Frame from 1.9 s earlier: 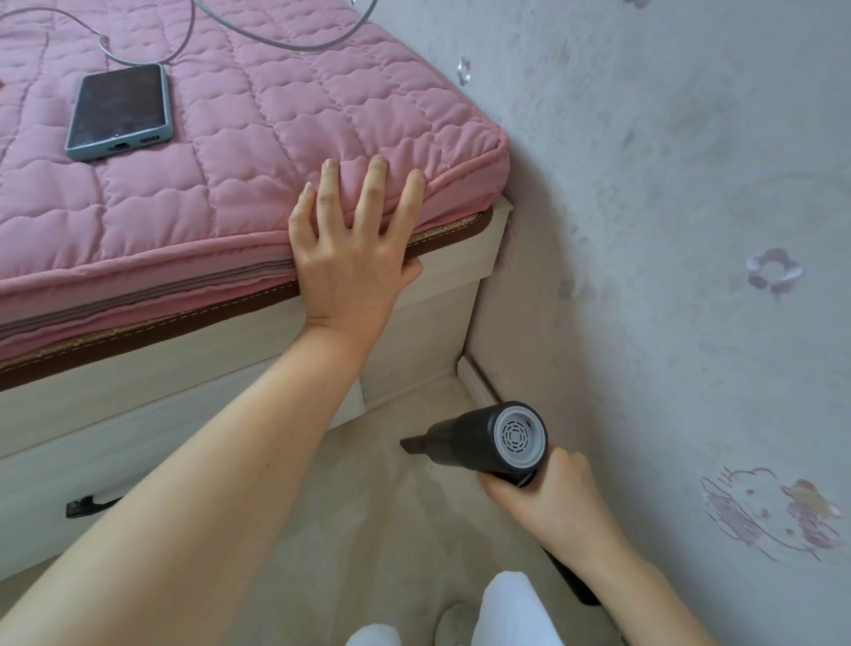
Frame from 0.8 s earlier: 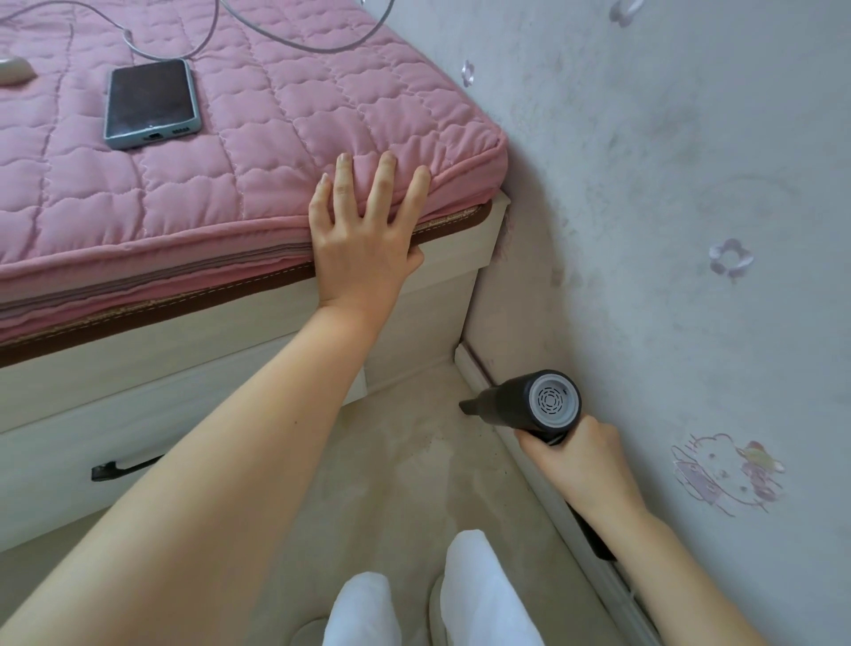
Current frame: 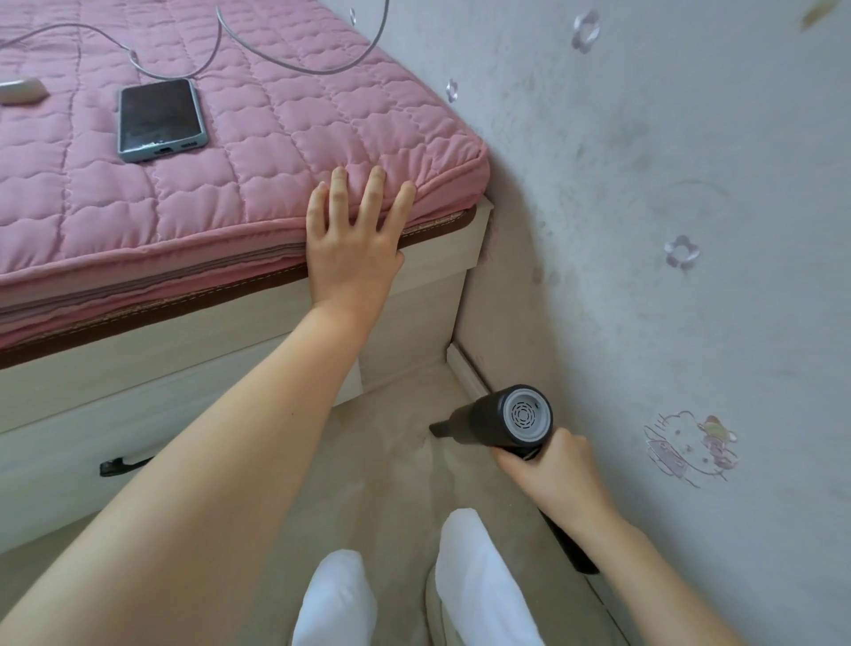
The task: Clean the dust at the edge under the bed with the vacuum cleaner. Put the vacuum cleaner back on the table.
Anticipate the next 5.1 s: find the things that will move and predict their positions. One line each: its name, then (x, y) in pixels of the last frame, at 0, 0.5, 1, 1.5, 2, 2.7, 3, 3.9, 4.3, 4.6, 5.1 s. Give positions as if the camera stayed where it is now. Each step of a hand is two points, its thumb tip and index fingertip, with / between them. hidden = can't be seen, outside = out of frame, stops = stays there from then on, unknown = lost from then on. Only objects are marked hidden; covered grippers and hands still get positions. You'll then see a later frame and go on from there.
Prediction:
black handheld vacuum cleaner: (496, 418) (473, 435) (467, 436) (523, 417) (537, 416) (538, 418) (527, 417) (485, 364) (481, 356) (520, 346) (490, 321)
left hand: (379, 241)/(392, 179) (377, 240)/(393, 183) (378, 241)/(393, 182) (379, 242)/(394, 182) (380, 243)/(391, 184) (381, 243)/(391, 183) (380, 243)/(391, 183) (381, 243)/(393, 183) (376, 253)/(391, 177) (356, 295)/(380, 207) (336, 432)/(304, 276)
right hand: (500, 449)/(522, 459) (479, 466)/(507, 478) (474, 470)/(505, 477) (522, 449)/(542, 460) (534, 443)/(565, 463) (541, 448)/(568, 457) (530, 448)/(553, 456) (483, 388)/(499, 393) (481, 382)/(496, 385) (516, 390)/(530, 379) (548, 449)/(549, 474)

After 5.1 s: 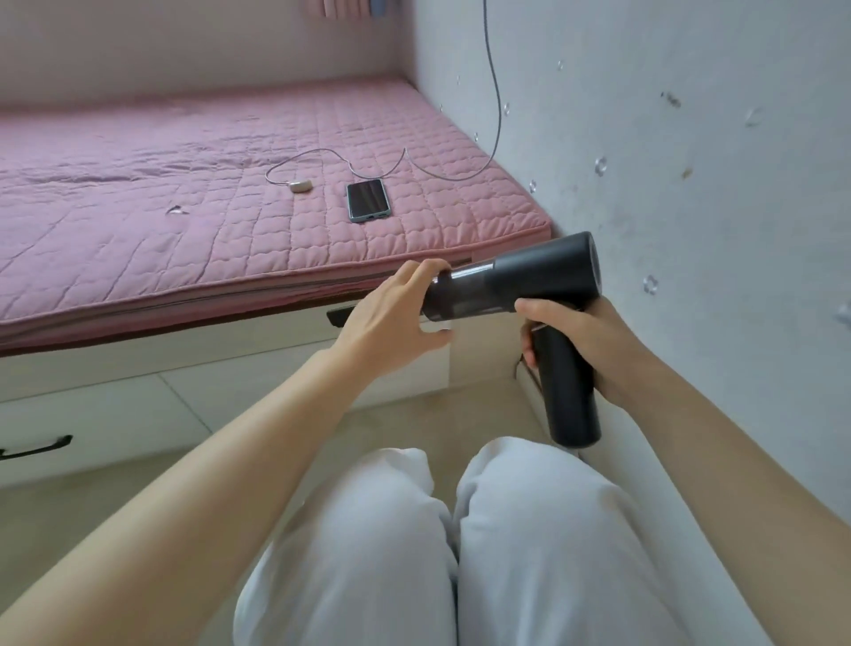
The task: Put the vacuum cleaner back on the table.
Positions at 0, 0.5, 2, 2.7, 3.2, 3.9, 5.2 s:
black handheld vacuum cleaner: (512, 282) (401, 199) hidden hidden hidden hidden hidden
left hand: (449, 331)/(448, 267) (362, 239)/(355, 200) unknown
right hand: (517, 307)/(524, 329) (405, 202)/(418, 227) unknown

